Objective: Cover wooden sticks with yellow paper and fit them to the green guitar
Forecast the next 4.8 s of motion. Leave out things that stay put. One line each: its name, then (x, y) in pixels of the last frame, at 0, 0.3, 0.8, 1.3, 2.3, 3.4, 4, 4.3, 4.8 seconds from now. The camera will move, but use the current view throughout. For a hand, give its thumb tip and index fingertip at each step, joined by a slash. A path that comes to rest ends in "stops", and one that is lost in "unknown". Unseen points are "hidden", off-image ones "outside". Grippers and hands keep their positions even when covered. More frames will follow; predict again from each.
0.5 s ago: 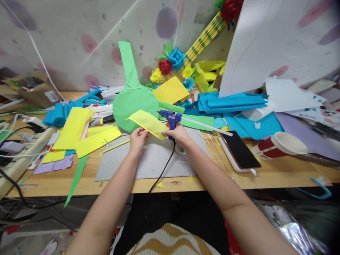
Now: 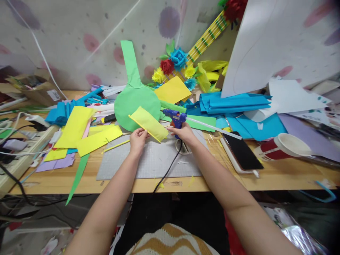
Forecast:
blue hot glue gun: (176, 116) (178, 131) (173, 134) (170, 132) (163, 122) (168, 122) (169, 116) (181, 109) (196, 123)
yellow paper wrapped around a stick: (149, 123) (148, 124) (147, 125) (146, 124) (150, 129) (160, 139) (161, 142) (160, 138) (143, 119)
left hand: (148, 130)/(146, 130) (149, 130)/(147, 130) (148, 131)/(146, 131) (148, 131)/(146, 131) (149, 133)/(149, 130) (154, 138)/(156, 135) (155, 141)/(158, 139) (155, 139)/(156, 136) (142, 126)/(140, 126)
right hand: (167, 127)/(171, 125) (177, 138)/(177, 137) (173, 141)/(172, 139) (169, 140)/(166, 137) (162, 128)/(162, 128) (167, 127)/(172, 132) (167, 121)/(174, 126) (178, 113)/(179, 120) (191, 127)/(196, 129)

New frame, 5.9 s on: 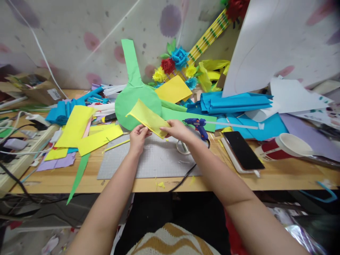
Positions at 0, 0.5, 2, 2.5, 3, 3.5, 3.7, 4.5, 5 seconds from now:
yellow paper wrapped around a stick: (148, 118) (145, 117) (152, 125) (160, 130) (160, 136) (159, 137) (160, 137) (155, 126) (154, 128)
left hand: (149, 127)/(147, 125) (147, 126)/(144, 126) (153, 129)/(149, 130) (155, 128)/(156, 129) (154, 127)/(155, 129) (155, 129)/(154, 129) (155, 128)/(155, 129) (151, 127)/(150, 129) (141, 125)/(140, 127)
right hand: (159, 129)/(160, 129) (157, 130)/(159, 130) (152, 125)/(156, 124) (156, 125)/(158, 126) (154, 126)/(156, 128) (154, 121)/(154, 125) (154, 121)/(154, 125) (156, 137)/(156, 127) (160, 141)/(159, 132)

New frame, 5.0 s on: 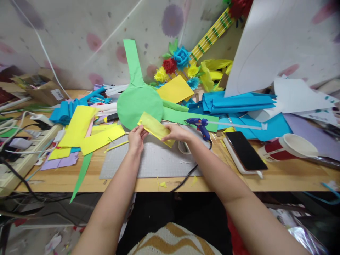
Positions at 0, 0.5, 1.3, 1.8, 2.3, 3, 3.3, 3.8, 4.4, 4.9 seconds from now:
yellow paper wrapped around a stick: (156, 128) (155, 126) (146, 123) (141, 123) (140, 123) (137, 125) (137, 126) (132, 128) (137, 126) (139, 126)
white-handled scissors: (183, 147) (183, 147) (183, 147) (183, 147) (183, 147) (184, 139) (185, 137) (168, 133) (164, 133) (164, 134)
left hand: (143, 125)/(142, 127) (146, 123)/(147, 125) (154, 128)/(153, 129) (156, 130)/(155, 128) (154, 128)/(153, 127) (150, 127)/(150, 126) (150, 128)/(148, 126) (146, 127)/(144, 123) (149, 128)/(151, 126) (149, 128)/(151, 127)
right hand: (162, 141)/(161, 132) (162, 139)/(160, 131) (161, 133)/(161, 127) (160, 128)/(163, 124) (159, 129)/(161, 125) (181, 143)/(189, 138) (186, 141)/(190, 143) (165, 144)/(171, 137) (160, 145)/(167, 141) (160, 144)/(165, 141)

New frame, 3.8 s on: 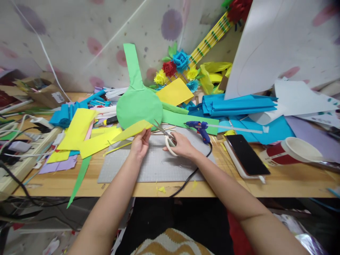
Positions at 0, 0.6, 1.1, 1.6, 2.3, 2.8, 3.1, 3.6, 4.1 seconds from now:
yellow paper wrapped around a stick: (132, 131) (137, 129) (138, 129) (139, 129) (138, 129) (140, 129) (139, 129) (139, 127) (138, 125)
white-handled scissors: (167, 137) (163, 137) (163, 137) (163, 138) (163, 137) (165, 136) (165, 137) (180, 141) (179, 142)
left hand: (145, 130)/(144, 127) (149, 131)/(150, 130) (148, 131)/(150, 130) (149, 132)/(150, 130) (149, 132)/(150, 131) (151, 132)/(152, 130) (150, 132)/(151, 129) (153, 131)/(150, 128) (151, 131)/(145, 129)
right hand: (165, 148)/(171, 140) (159, 149)/(167, 144) (159, 147)/(165, 144) (161, 146)/(165, 144) (161, 145)/(165, 142) (161, 144)/(167, 141) (161, 144)/(166, 142) (178, 149)/(181, 147) (177, 149)/(183, 150)

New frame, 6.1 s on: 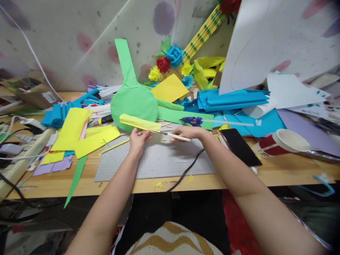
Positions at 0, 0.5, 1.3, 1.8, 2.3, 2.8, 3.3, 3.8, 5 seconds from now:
yellow paper wrapped around a stick: (140, 123) (141, 124) (143, 125) (142, 124) (142, 125) (143, 126) (144, 127) (144, 127) (148, 130)
white-handled scissors: (170, 135) (169, 134) (165, 135) (165, 135) (165, 134) (165, 135) (163, 134) (162, 134) (168, 136)
left hand: (152, 130)/(145, 128) (153, 131)/(145, 128) (155, 132)/(146, 129) (154, 131)/(145, 130) (155, 132)/(147, 131) (158, 134)/(151, 131) (159, 135)/(152, 134) (160, 135)/(152, 134) (150, 128)/(153, 132)
right hand: (170, 142)/(175, 143) (170, 144)/(174, 143) (165, 143)/(169, 144) (165, 142)/(167, 144) (165, 142)/(168, 142) (164, 143)/(169, 144) (161, 141)/(165, 144) (162, 141)/(167, 143) (169, 144)/(175, 144)

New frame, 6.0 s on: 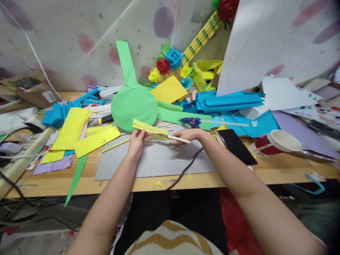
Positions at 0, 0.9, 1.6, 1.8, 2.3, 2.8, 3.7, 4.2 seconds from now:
white-handled scissors: (170, 137) (169, 135) (168, 135) (168, 135) (168, 135) (167, 134) (165, 132) (163, 133)
left hand: (146, 128)/(145, 130) (152, 131)/(148, 131) (153, 132)/(150, 133) (153, 132)/(150, 133) (153, 133)/(151, 132) (154, 133)/(154, 132) (154, 133)/(154, 132) (157, 135)/(156, 133)
right hand: (171, 145)/(178, 144) (170, 144)/(171, 144) (169, 143)/(175, 143) (169, 143)/(173, 143) (169, 143)/(173, 142) (167, 142)/(170, 141) (166, 141)/(170, 140) (163, 142)/(162, 140)

